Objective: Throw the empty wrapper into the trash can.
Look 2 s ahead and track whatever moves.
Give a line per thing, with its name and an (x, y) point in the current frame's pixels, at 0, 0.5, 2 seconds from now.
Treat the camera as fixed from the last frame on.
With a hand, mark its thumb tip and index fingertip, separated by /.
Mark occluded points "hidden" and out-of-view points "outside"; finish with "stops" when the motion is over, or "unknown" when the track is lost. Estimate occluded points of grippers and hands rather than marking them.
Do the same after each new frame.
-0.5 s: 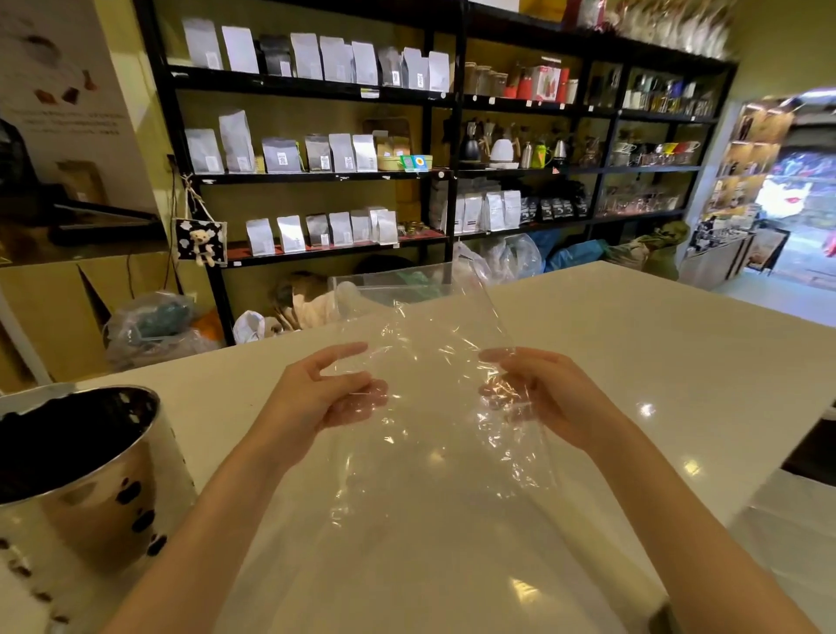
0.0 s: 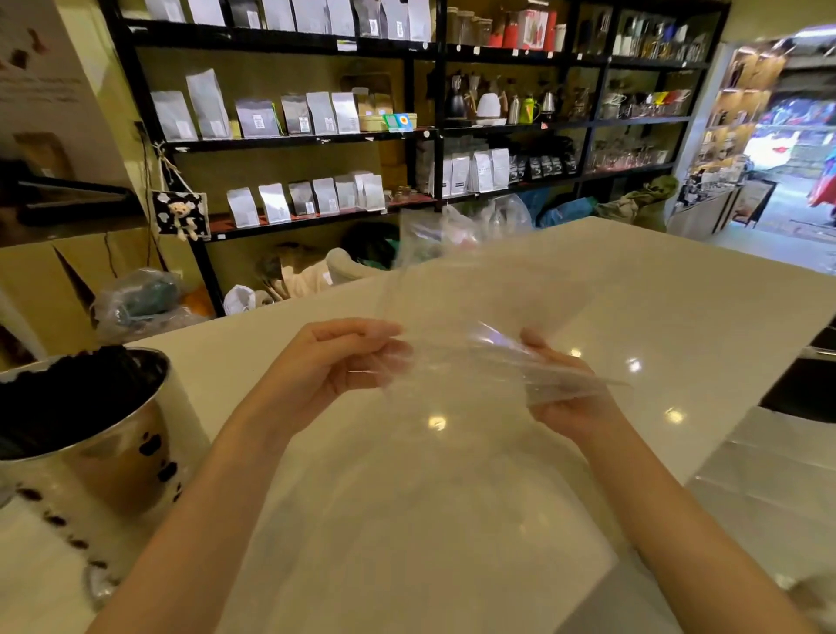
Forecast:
clear plastic wrapper: (490, 320) (461, 513) outside
left hand: (386, 346)/(408, 339) (365, 599)/(402, 545) outside
right hand: (509, 351)/(488, 341) (449, 412)/(422, 406) outside

